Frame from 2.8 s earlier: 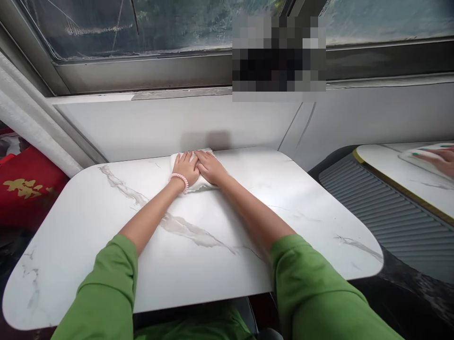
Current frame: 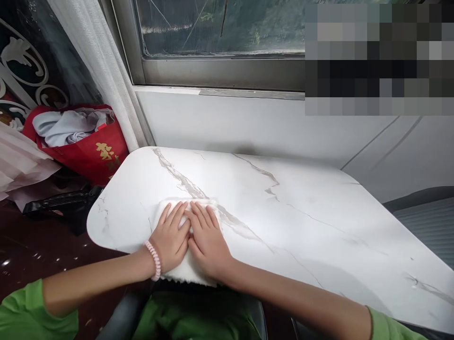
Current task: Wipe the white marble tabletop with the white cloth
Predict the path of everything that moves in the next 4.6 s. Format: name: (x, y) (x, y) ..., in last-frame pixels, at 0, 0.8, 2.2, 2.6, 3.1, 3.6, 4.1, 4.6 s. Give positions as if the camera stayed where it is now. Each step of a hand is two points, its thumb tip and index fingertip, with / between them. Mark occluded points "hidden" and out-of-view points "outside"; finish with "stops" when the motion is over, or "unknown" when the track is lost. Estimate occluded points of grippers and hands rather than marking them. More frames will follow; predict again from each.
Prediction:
white folded cloth: (186, 240) (180, 159) (137, 184) (153, 160) (159, 180) (174, 233) (190, 173) (200, 162)
left hand: (187, 235)/(198, 217) (181, 154)/(187, 150) (135, 178)/(142, 169) (156, 153)/(162, 150) (156, 176)/(162, 167) (175, 231)/(182, 210) (191, 167)/(196, 159) (200, 156)/(204, 151)
right hand: (191, 234)/(181, 211) (182, 155)/(179, 148) (135, 179)/(134, 168) (157, 154)/(155, 148) (159, 176)/(156, 165) (178, 230)/(169, 210) (194, 167)/(188, 157) (204, 157)/(198, 149)

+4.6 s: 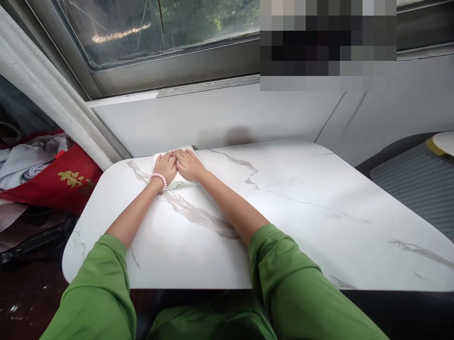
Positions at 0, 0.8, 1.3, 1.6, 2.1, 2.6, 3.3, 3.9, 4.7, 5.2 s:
white folded cloth: (177, 168) (228, 250) (218, 186) (214, 160) (222, 176) (261, 227) (262, 195) (275, 183) (336, 243) (278, 176)
left hand: (175, 162)/(178, 156) (234, 245)/(235, 221) (219, 177)/(220, 164) (217, 154)/(219, 146) (226, 168)/(225, 157) (269, 223)/(266, 199) (270, 189)/(269, 173) (283, 176)/(284, 164) (354, 244)/(347, 215) (287, 169)/(286, 157)
right hand: (178, 163)/(172, 155) (238, 247)/(222, 221) (221, 174)/(213, 164) (220, 152)/(211, 148) (228, 167)/(218, 159) (273, 220)/(255, 200) (272, 186)/(256, 173) (288, 174)/(274, 162) (352, 233)/(328, 212) (288, 166)/(273, 157)

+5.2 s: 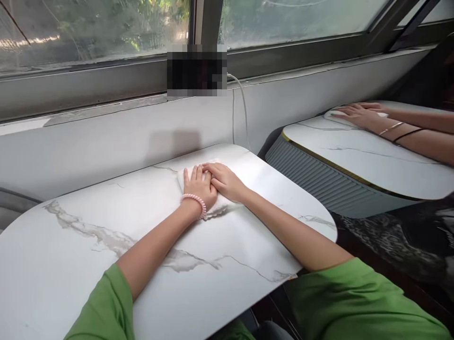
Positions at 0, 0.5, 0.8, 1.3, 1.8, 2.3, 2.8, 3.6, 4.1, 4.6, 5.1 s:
white folded cloth: (209, 190) (206, 193) (201, 194) (198, 166) (270, 229) (269, 210) (221, 162) (241, 240) (205, 218) (169, 178) (174, 218)
left hand: (212, 182)/(209, 170) (209, 187)/(207, 175) (203, 189)/(202, 176) (200, 160)/(199, 152) (279, 218)/(264, 196) (280, 204)/(268, 185) (225, 155)/(222, 148) (253, 236)/(244, 210) (211, 210)/(209, 191) (169, 171)/(170, 163) (176, 213)/(175, 195)
right hand: (212, 179)/(199, 174) (209, 182)/(197, 176) (203, 185)/(191, 179) (202, 159)/(191, 155) (273, 212)/(255, 200) (274, 198)/(256, 188) (224, 153)/(215, 150) (251, 229)/(235, 213) (211, 206)/(198, 196) (171, 169)/(164, 166) (176, 209)/(169, 195)

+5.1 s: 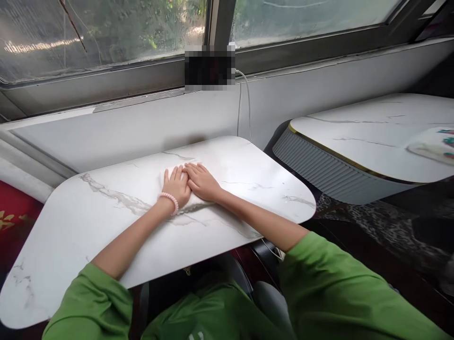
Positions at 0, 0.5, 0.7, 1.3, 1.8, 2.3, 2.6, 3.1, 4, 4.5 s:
white folded cloth: (186, 188) (193, 235) (191, 234) (161, 171) (159, 170) (161, 210) (155, 240) (143, 218) (141, 208) (126, 251)
left hand: (187, 183)/(187, 170) (195, 229)/(193, 208) (194, 229)/(191, 209) (158, 165)/(161, 158) (159, 165)/(160, 157) (161, 203)/(164, 188) (155, 236)/(157, 214) (142, 210)/(143, 193) (141, 205)/(144, 190) (123, 245)/(128, 222)
right hand: (188, 179)/(182, 170) (196, 223)/(182, 208) (192, 220)/(181, 206) (160, 163)/(156, 160) (162, 163)/(156, 160) (164, 199)/(157, 190) (156, 232)/(149, 216) (142, 205)/(136, 197) (141, 202)/(138, 189) (124, 242)/(115, 228)

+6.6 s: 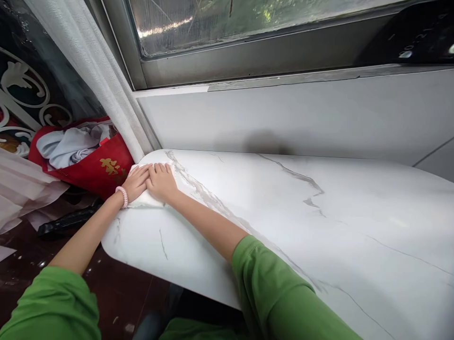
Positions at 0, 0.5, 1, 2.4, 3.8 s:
white folded cloth: (150, 186) (167, 160) (155, 178) (159, 168) (154, 197)
left hand: (150, 180)/(157, 169) (171, 154)/(177, 149) (155, 175)/(161, 165) (160, 163)/(167, 157) (152, 191)/(156, 178)
right hand: (149, 178)/(150, 168) (171, 152)/(169, 148) (155, 172)/(155, 163) (161, 160)/(159, 157) (155, 185)/(150, 181)

